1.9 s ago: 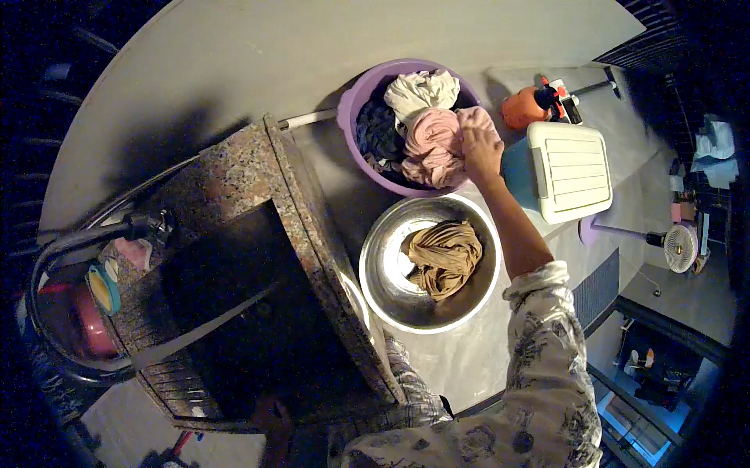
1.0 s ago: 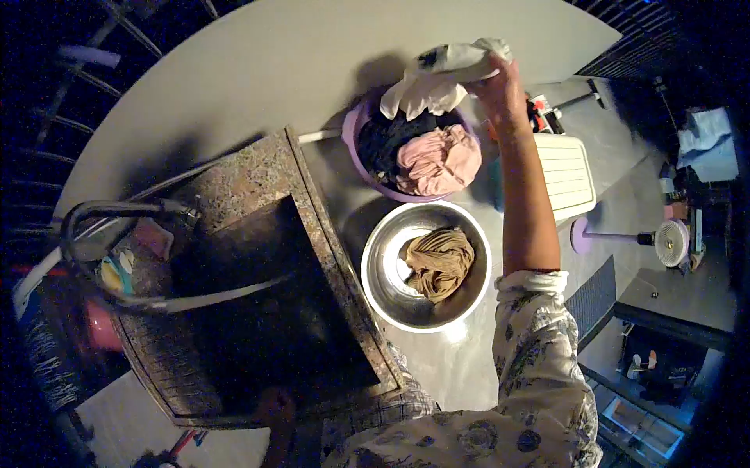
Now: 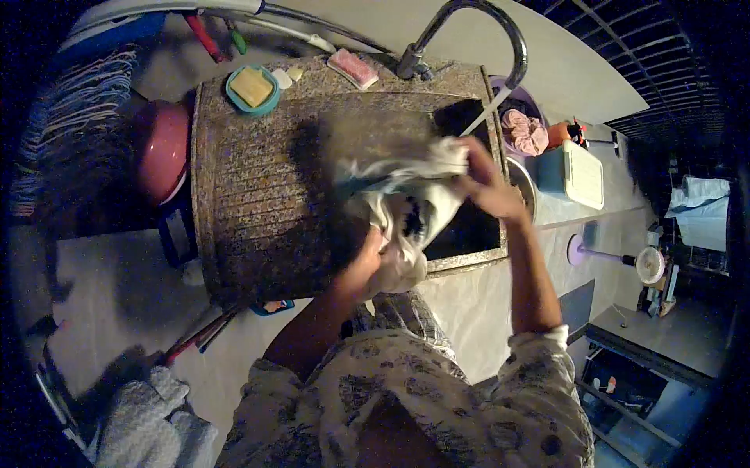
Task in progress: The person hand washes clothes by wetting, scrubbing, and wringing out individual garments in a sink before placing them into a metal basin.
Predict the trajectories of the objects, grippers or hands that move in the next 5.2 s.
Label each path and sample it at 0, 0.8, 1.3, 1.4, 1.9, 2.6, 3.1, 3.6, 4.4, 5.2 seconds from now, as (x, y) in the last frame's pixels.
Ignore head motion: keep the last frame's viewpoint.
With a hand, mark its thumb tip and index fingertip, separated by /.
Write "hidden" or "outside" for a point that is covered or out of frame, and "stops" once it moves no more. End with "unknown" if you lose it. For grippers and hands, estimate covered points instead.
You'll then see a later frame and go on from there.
white garment with light blue panel: (408, 201) (356, 193) (346, 166) (351, 168) (364, 180) (367, 178) (369, 189) (370, 174) (366, 193) (391, 144)
left hand: (395, 219)/(390, 208) (355, 195)/(339, 182) (348, 162)/(339, 151) (353, 179)/(341, 162) (351, 183)/(339, 174) (356, 192)/(344, 185) (348, 190)/(340, 185) (351, 195)/(346, 187) (349, 188)/(344, 188) (361, 163)/(353, 148)
right hand: (455, 183)/(451, 145) (357, 177)/(353, 164) (351, 153)/(350, 149) (356, 165)/(353, 160) (356, 193)/(353, 177) (372, 202)/(368, 183) (354, 186)/(352, 184) (366, 198)/(363, 185) (368, 152)/(367, 150) (425, 87)/(414, 81)

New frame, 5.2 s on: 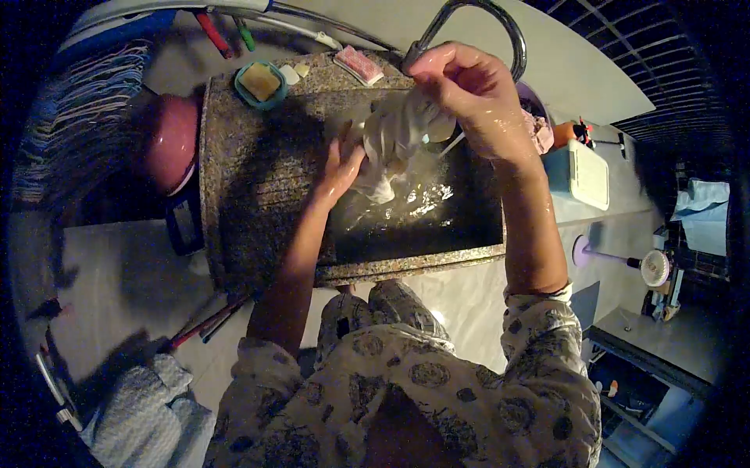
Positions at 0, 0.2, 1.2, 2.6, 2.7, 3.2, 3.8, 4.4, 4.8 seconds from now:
white garment with light blue panel: (396, 138) (397, 133) (372, 134) (361, 146) (358, 148) (394, 151) (424, 127) (409, 140) (381, 164)
left hand: (367, 156)/(359, 142) (366, 137)/(365, 128) (324, 89)/(317, 82) (315, 124)/(335, 123) (320, 124)/(342, 121) (349, 109)/(339, 115) (361, 159)/(344, 139) (369, 180)/(372, 178) (349, 138)/(364, 144)
right hand: (426, 82)/(416, 77) (441, 72)/(433, 65) (447, 128)/(455, 121) (399, 135)/(413, 122) (386, 164)/(400, 131) (453, 107)/(443, 111) (494, 65)/(469, 57) (450, 41)/(442, 37) (389, 195)/(389, 181)

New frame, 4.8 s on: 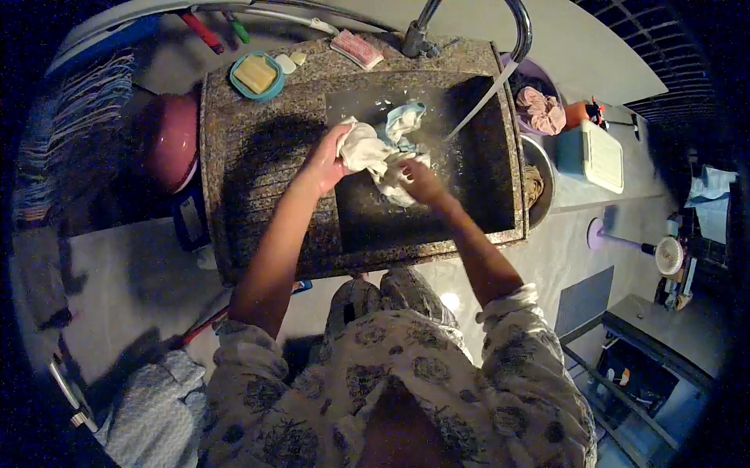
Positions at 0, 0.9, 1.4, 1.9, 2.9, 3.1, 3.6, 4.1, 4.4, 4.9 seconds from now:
white garment with light blue panel: (384, 150) (388, 155) (388, 164) (387, 165) (388, 162) (386, 156) (388, 173) (370, 161) (387, 152) (362, 96)
left hand: (348, 125)/(365, 131) (382, 174)/(375, 169) (356, 178)/(376, 159) (353, 161)/(365, 159) (366, 154)/(357, 145) (369, 164)/(355, 153) (369, 170)/(356, 162) (387, 129)/(368, 18) (499, 16)/outside (404, 56)/(412, 41)
right hand: (395, 181)/(395, 166) (422, 183)/(410, 193) (381, 181)/(382, 158) (368, 177)/(370, 168) (395, 156)/(397, 125) (370, 164)/(381, 139) (384, 163)/(378, 152) (431, 56)/(407, 44) unknown

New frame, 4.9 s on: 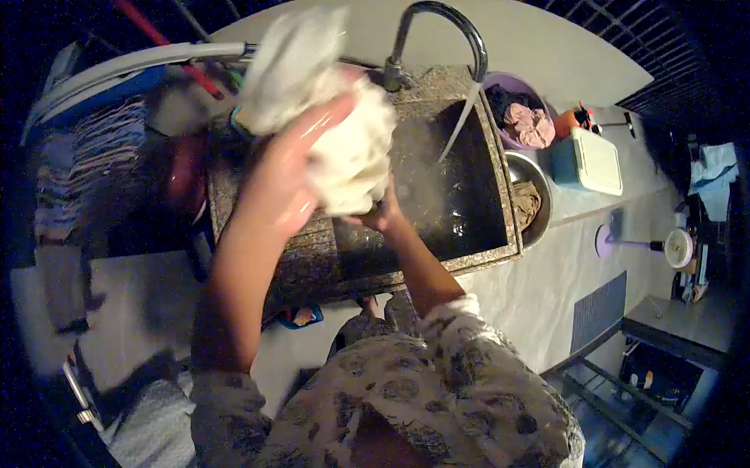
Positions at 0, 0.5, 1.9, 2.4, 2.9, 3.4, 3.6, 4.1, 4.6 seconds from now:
white garment with light blue panel: (340, 135) (370, 193) (273, 226) (284, 198) (280, 215) (277, 208) (264, 208) (270, 205) (303, 188)
left hand: (335, 106)/(350, 89) (363, 233)/(345, 222) (254, 260)/(233, 249) (282, 175)/(276, 171) (269, 190)/(270, 193) (270, 192)/(266, 191) (252, 211)/(252, 208) (260, 226)/(253, 217) (274, 187)/(266, 195)
right hand: (392, 173)/(356, 178) (373, 172)/(393, 158) (277, 257)/(286, 233) (278, 176)/(288, 159) (272, 194)/(282, 182) (276, 200)/(281, 184) (280, 230)/(268, 201) (282, 229)/(273, 210) (319, 171)/(327, 166)

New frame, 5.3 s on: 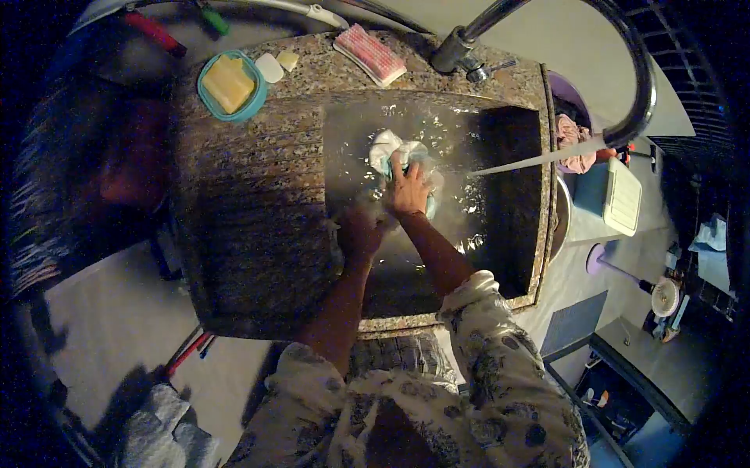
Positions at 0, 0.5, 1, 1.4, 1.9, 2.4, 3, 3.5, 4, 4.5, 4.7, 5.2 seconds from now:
white garment with light blue panel: (393, 178) (384, 185) (295, 200) (237, 255) (244, 221) (239, 204) (242, 218) (270, 203) (378, 195) (368, 190) (378, 194) (383, 207)
left hand: (386, 224)/(362, 209) (383, 207)/(374, 196) (276, 254)/(273, 224) (221, 278)/(192, 267) (237, 219)/(235, 207) (228, 198)/(223, 187) (226, 230)/(215, 212) (249, 200)/(238, 185) (400, 250)/(375, 221) (367, 224)/(356, 200) (363, 265)/(356, 235) (343, 298)/(324, 277)
right hand: (383, 184)/(397, 153) (382, 161)/(386, 154) (353, 150)/(324, 147) (265, 276)/(267, 236) (236, 213)/(240, 186) (229, 197)/(240, 183) (250, 247)/(248, 220) (292, 163)/(294, 172) (374, 193)/(397, 157) (379, 177)/(380, 164) (396, 152)/(390, 147) (416, 132)/(422, 122)

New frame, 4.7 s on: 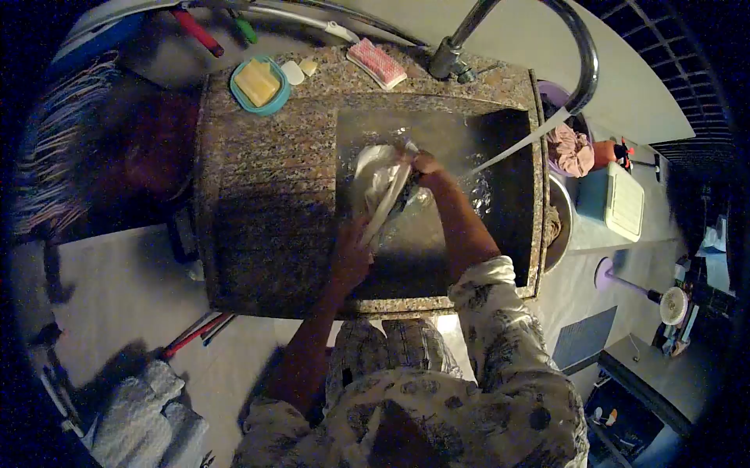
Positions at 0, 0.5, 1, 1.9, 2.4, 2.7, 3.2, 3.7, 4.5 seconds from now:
white garment with light blue panel: (383, 187) (385, 189) (374, 175) (369, 199) (364, 173) (364, 193) (368, 171) (363, 194) (382, 196)
left hand: (367, 251)/(362, 223) (345, 269)/(330, 251) (369, 202)/(354, 194) (372, 208)/(362, 199) (374, 195)/(365, 187) (373, 207)/(365, 198) (377, 196)/(369, 188) (374, 208)/(368, 200) (374, 173)/(378, 164)
right hand: (401, 152)/(396, 148) (415, 128)/(421, 120) (364, 194)/(376, 168) (351, 217)/(353, 180) (365, 157)/(378, 137) (349, 227)/(348, 189) (360, 160)/(370, 150) (346, 202)/(358, 183) (415, 176)/(389, 178)

